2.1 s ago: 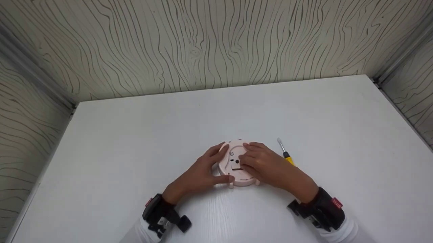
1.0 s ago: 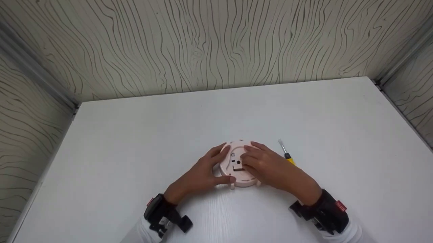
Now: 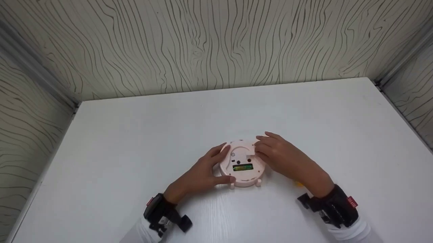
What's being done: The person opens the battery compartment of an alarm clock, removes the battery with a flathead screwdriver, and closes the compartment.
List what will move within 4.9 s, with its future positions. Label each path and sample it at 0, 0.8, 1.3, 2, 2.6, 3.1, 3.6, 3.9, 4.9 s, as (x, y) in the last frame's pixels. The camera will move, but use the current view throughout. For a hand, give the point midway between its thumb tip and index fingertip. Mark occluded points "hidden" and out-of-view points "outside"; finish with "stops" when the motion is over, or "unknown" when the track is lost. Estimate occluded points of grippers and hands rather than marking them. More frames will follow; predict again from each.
pink battery compartment cover: (252, 151) (276, 141) (293, 136) (307, 137) (310, 139) (311, 139) (315, 139) stops
yellow-handled flathead screwdriver: (299, 184) (299, 184) (299, 184) (299, 184) (299, 184) (299, 184) (299, 184) (299, 184) (290, 163)
right hand: (261, 159) (285, 145) (302, 141) (316, 143) (318, 145) (316, 145) (307, 148) (302, 155) (292, 169)

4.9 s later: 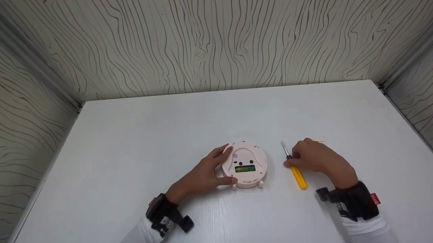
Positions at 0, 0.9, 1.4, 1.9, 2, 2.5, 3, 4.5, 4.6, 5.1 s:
yellow-handled flathead screwdriver: (294, 165) (295, 161) (299, 153) (299, 143) (299, 142) (296, 136) (290, 142) (277, 153) (276, 155) (269, 160)
right hand: (294, 171) (300, 167) (299, 160) (298, 151) (297, 149) (295, 145) (291, 151) (276, 163) (275, 164) (271, 168)

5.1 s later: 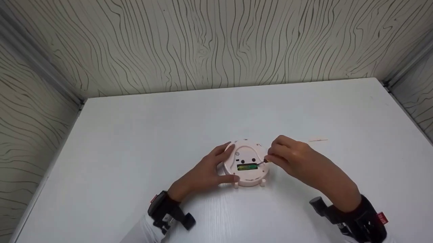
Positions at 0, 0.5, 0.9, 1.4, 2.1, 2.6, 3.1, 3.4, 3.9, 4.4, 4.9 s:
yellow-handled flathead screwdriver: (271, 158) (265, 158) (262, 156) (264, 152) (270, 154) (277, 149) (276, 149) (277, 148) (280, 137) (285, 129) (290, 123)
right hand: (274, 167) (268, 167) (266, 167) (262, 164) (271, 160) (280, 153) (281, 152) (282, 153) (287, 144) (291, 139) (298, 137)

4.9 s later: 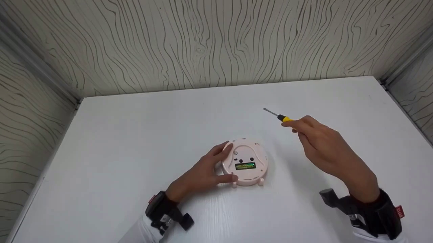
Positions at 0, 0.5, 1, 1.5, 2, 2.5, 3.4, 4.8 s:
yellow-handled flathead screwdriver: (288, 122) (296, 126) (293, 133) (290, 140) (289, 144) stops
right hand: (296, 135) (296, 140) (294, 146) (290, 153) (289, 158) (289, 157) (289, 157) (298, 128)

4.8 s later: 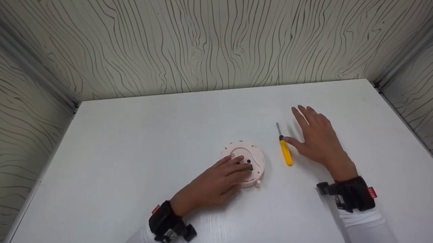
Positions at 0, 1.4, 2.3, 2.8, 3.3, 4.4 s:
green battery: (248, 167) hidden (241, 166) (237, 166) (231, 166) (207, 149)
left hand: (251, 184) (256, 185) (246, 177) (243, 176) (234, 174) (207, 157)

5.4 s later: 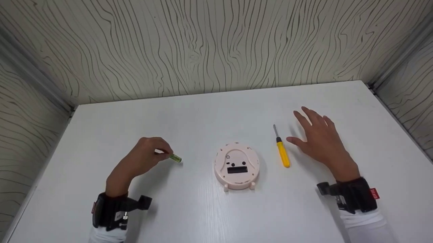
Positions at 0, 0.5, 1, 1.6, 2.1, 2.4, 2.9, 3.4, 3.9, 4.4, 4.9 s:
left hand: (176, 162) (173, 164) (170, 166) (170, 169) (171, 168) (173, 166) (179, 161) (189, 154) (202, 154) (211, 156) (222, 164)

